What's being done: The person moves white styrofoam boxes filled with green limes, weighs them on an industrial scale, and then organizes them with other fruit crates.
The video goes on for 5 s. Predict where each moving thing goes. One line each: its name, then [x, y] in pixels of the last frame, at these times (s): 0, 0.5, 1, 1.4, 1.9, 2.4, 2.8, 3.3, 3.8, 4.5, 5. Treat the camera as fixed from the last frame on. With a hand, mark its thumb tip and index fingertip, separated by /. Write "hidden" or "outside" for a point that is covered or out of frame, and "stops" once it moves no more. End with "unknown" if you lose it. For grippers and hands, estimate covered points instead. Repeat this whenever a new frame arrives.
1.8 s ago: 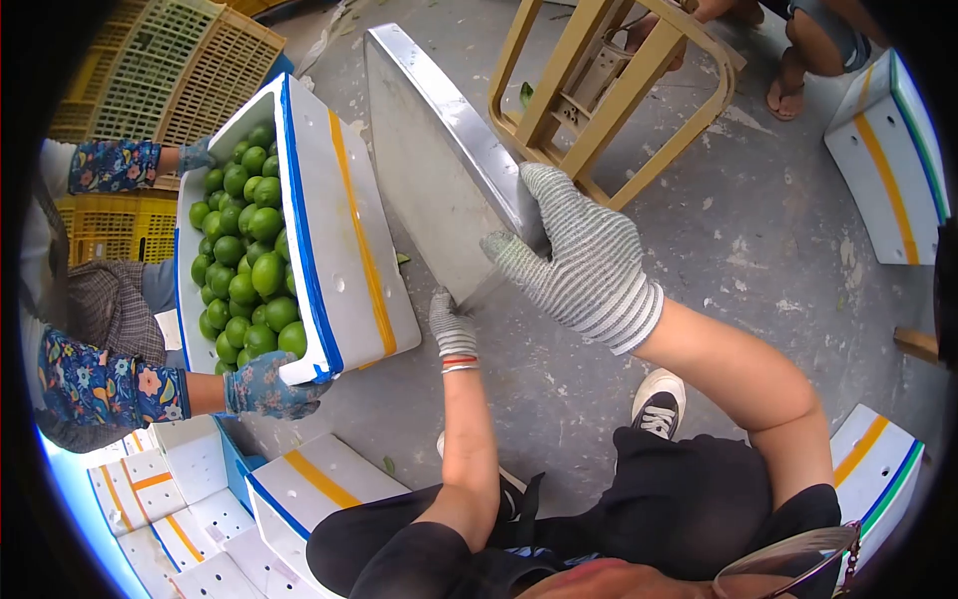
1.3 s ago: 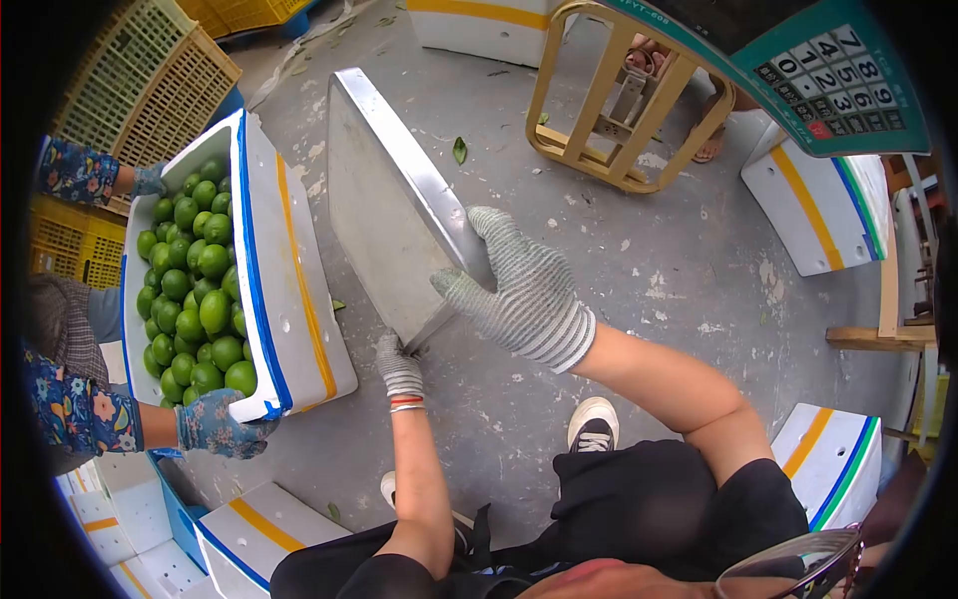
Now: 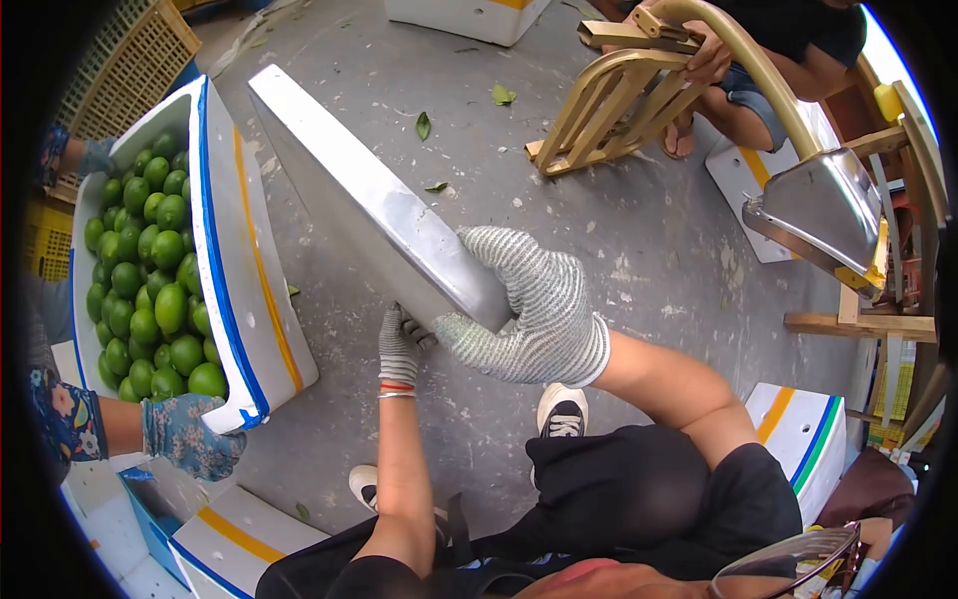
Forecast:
stainless steel scale tray: [377, 214] [390, 272] [403, 287] [410, 276] [393, 264] [388, 264] [389, 259] [393, 226] [404, 230] [421, 275] [422, 276]
left hand: [391, 300]/[413, 304] [287, 272]/[273, 247] [247, 228]/[250, 203] [271, 200]/[262, 185] [263, 202]/[265, 180] [259, 207]/[262, 187] [259, 207]/[268, 187] [291, 145]/[269, 108] [327, 128]/[321, 104] [339, 150]/[338, 132] [335, 146]/[342, 137]
right hand: [448, 328]/[469, 242] [486, 358]/[479, 285] [505, 383]/[491, 317] [511, 372]/[505, 293] [481, 356]/[461, 288] [483, 358]/[459, 288] [480, 359]/[457, 292] [499, 348]/[441, 296] [479, 318]/[461, 253] [526, 591]/[547, 534] [540, 501]/[556, 455]

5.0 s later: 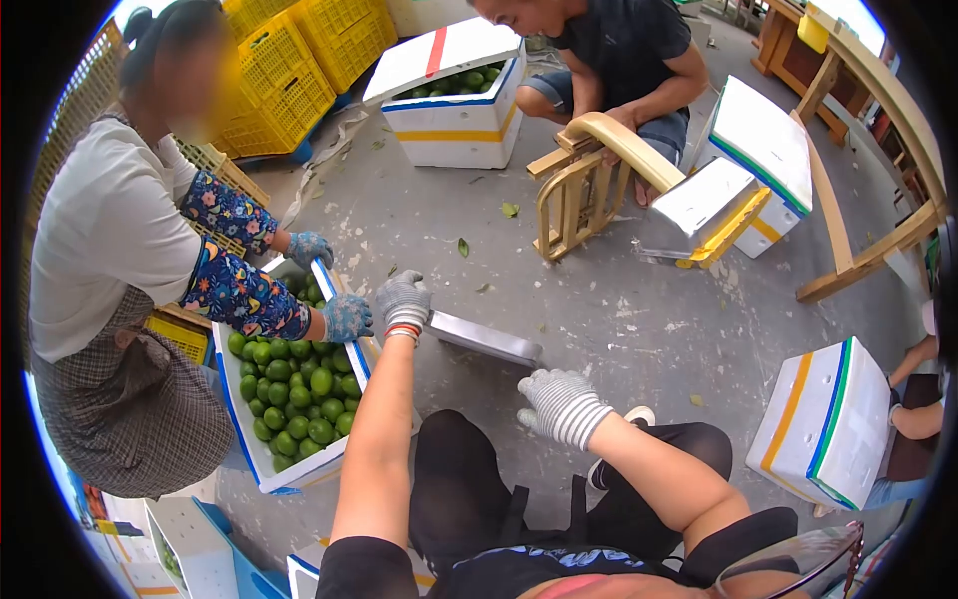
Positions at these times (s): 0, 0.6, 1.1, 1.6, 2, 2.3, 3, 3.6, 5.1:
right hand: [526, 412]/[534, 394] [546, 436]/[546, 413] [549, 436]/[551, 416] [536, 424]/[519, 378] [536, 378]/[534, 343] [531, 432]/[526, 401] [523, 432]/[520, 403] [521, 434]/[520, 407] [516, 438]/[514, 411]

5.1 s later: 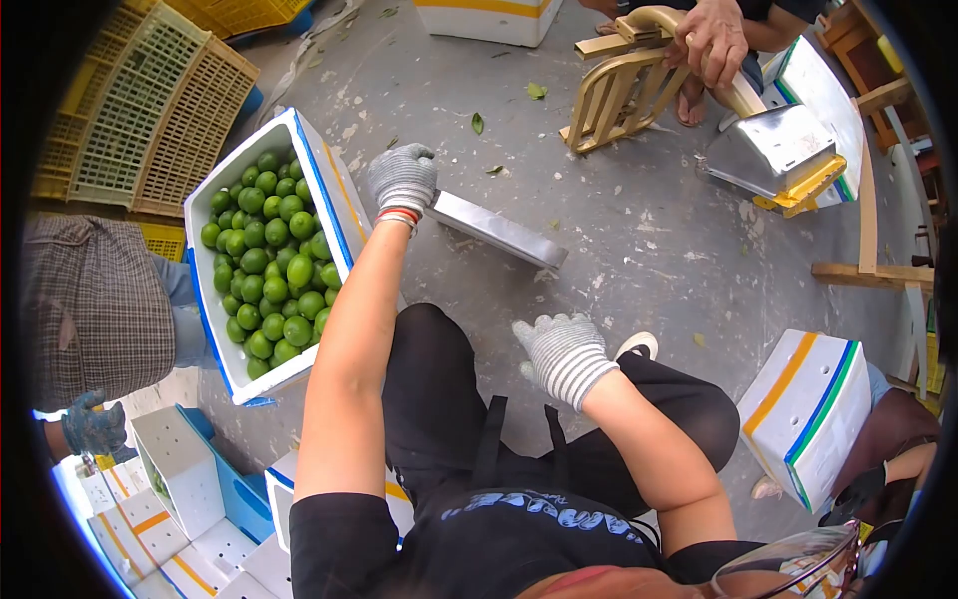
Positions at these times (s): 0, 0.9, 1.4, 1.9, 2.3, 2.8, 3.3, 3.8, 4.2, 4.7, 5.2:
stainless steel scale tray: [489, 229] [464, 234] [472, 222] [449, 252] [438, 246] [432, 248] [427, 252] [469, 242] [481, 245] [500, 173] [501, 166]
left hand: [424, 160]/[427, 155] [389, 182]/[382, 155] [478, 292]/[482, 285] [481, 301]/[501, 288] [487, 303]/[507, 288] [483, 303]/[507, 288] [475, 306]/[499, 287] [480, 306]/[485, 317] [478, 309]/[490, 301] [456, 230]/[437, 235] [462, 204]/[441, 211]
right hand: [528, 363]/[528, 328] [509, 275]/[520, 257] [527, 282]/[548, 253] [508, 304]/[525, 276] [495, 309]/[512, 281] [486, 312]/[504, 286] [480, 322]/[500, 288] [494, 301]/[515, 243] [528, 274]/[549, 226] [592, 172]/[590, 159] [583, 156]/[584, 143]

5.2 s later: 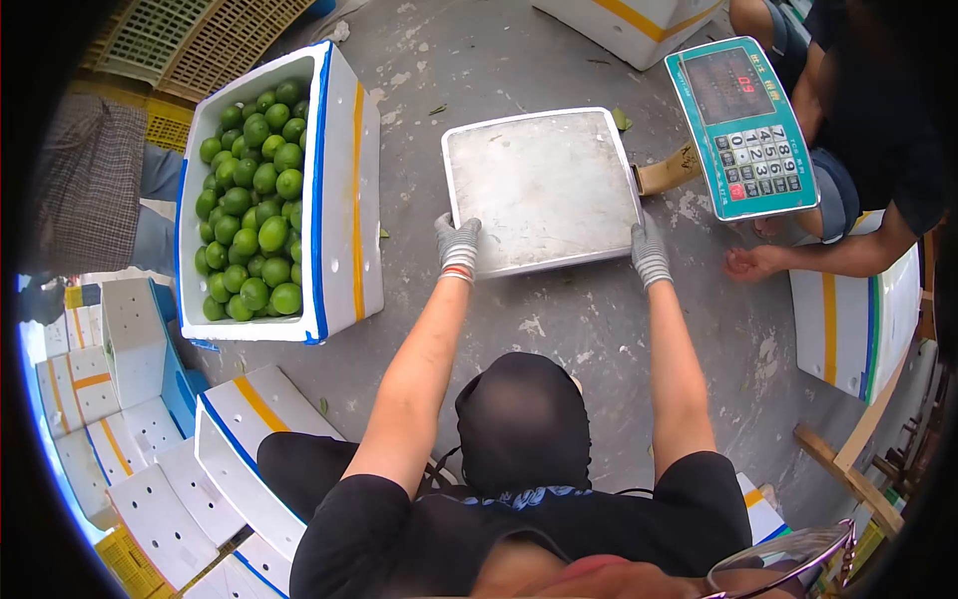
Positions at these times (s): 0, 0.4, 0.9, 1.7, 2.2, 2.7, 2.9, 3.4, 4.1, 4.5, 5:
left hand: [477, 221]/[453, 216] [472, 272]/[453, 258] [222, 362]/[208, 330] [220, 331]/[225, 325] [221, 333]/[223, 325] [220, 328]/[224, 330] [220, 327]/[223, 330] [221, 337]/[227, 322] [289, 493]/[271, 447] [420, 516]/[394, 450] [382, 468]/[363, 412]
right hand: [634, 226]/[643, 211] [598, 277]/[618, 249] [412, 321]/[413, 285] [268, 335]/[268, 309] [271, 331]/[275, 309] [266, 315]/[274, 313] [265, 314]/[274, 311] [274, 339]/[278, 318] [694, 294]/[699, 298] [724, 199]/[733, 211] [741, 197]/[735, 215]

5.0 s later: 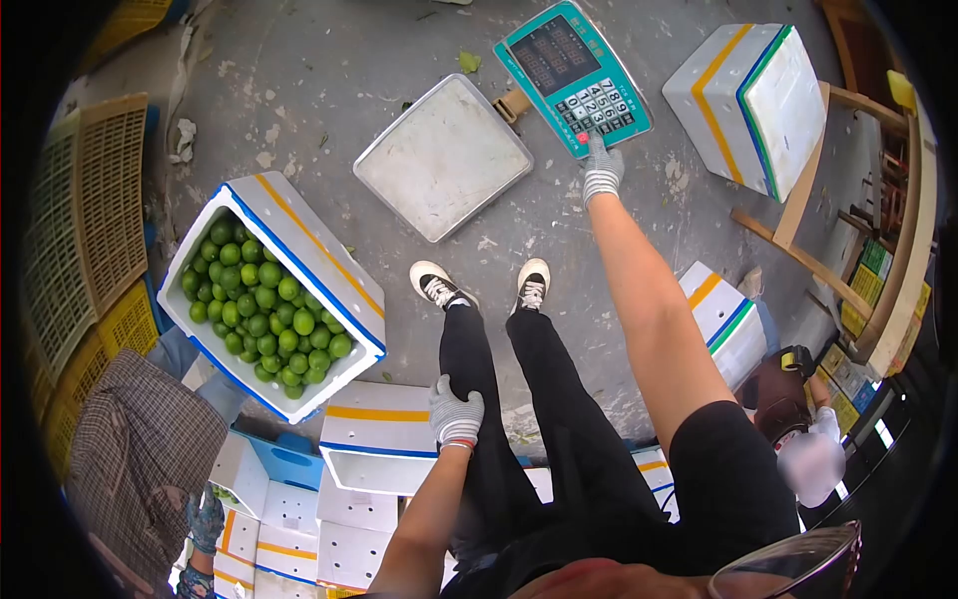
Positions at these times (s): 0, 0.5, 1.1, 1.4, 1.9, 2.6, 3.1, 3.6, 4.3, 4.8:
white foam box full of limes: [271, 297] [271, 297] [269, 295] [279, 297] [277, 289] [285, 296] [292, 289] [305, 273] [283, 174] [283, 174]
left hand: [471, 394]/[444, 377] [456, 410]/[432, 398] [316, 396]/[312, 390] [315, 397]/[316, 392] [316, 399]/[317, 396] [330, 401]/[324, 392] [322, 402]/[319, 390] [325, 408]/[322, 391] [319, 474]/[309, 461] [316, 488]/[321, 482]
right hand: [588, 130]/[589, 136] [435, 362]/[427, 344] [354, 364]/[348, 355] [356, 361]/[354, 351] [353, 357]/[352, 345] [353, 347]/[354, 337] [344, 343]/[347, 333] [339, 373]/[344, 364] [463, 503]/[488, 500] [224, 425]/[229, 419]

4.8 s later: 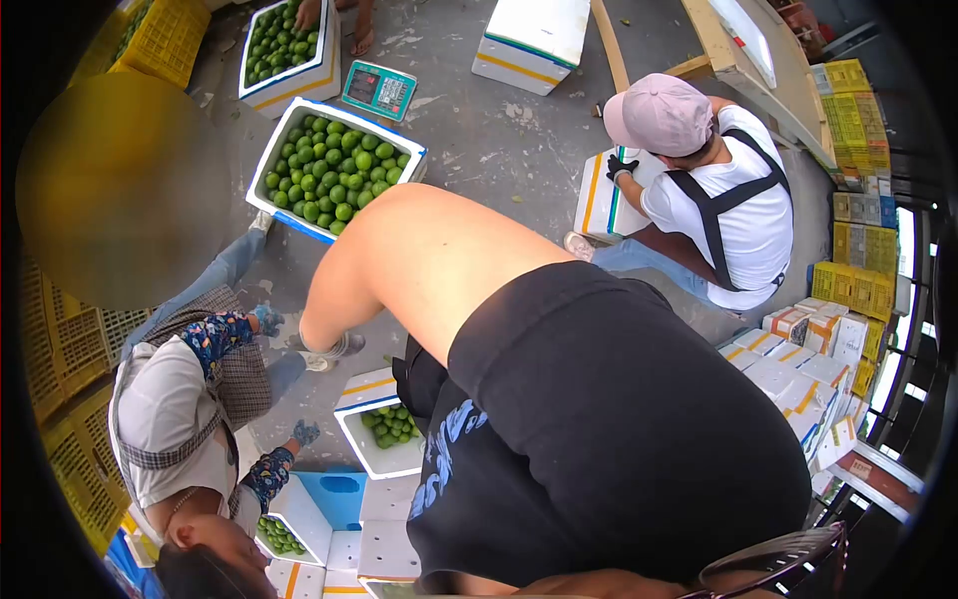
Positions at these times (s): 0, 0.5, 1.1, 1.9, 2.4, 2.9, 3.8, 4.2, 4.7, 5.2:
left hand: [423, 420]/[420, 416] [483, 386]/[472, 388] [535, 415]/[529, 417] [446, 350]/[429, 359] [438, 382]/[438, 383] [382, 356]/[380, 359] [405, 362]/[409, 365] [409, 361]/[413, 362] [410, 356]/[412, 359] [421, 355]/[423, 359]
right hand: [330, 302]/[330, 300] [407, 287]/[402, 292] [454, 422]/[427, 415] [533, 172]/[532, 169] [526, 189]/[520, 185] [560, 245]/[559, 246] [561, 233]/[561, 229] [560, 237]/[559, 226] [566, 243]/[564, 240] [566, 246]/[565, 242]

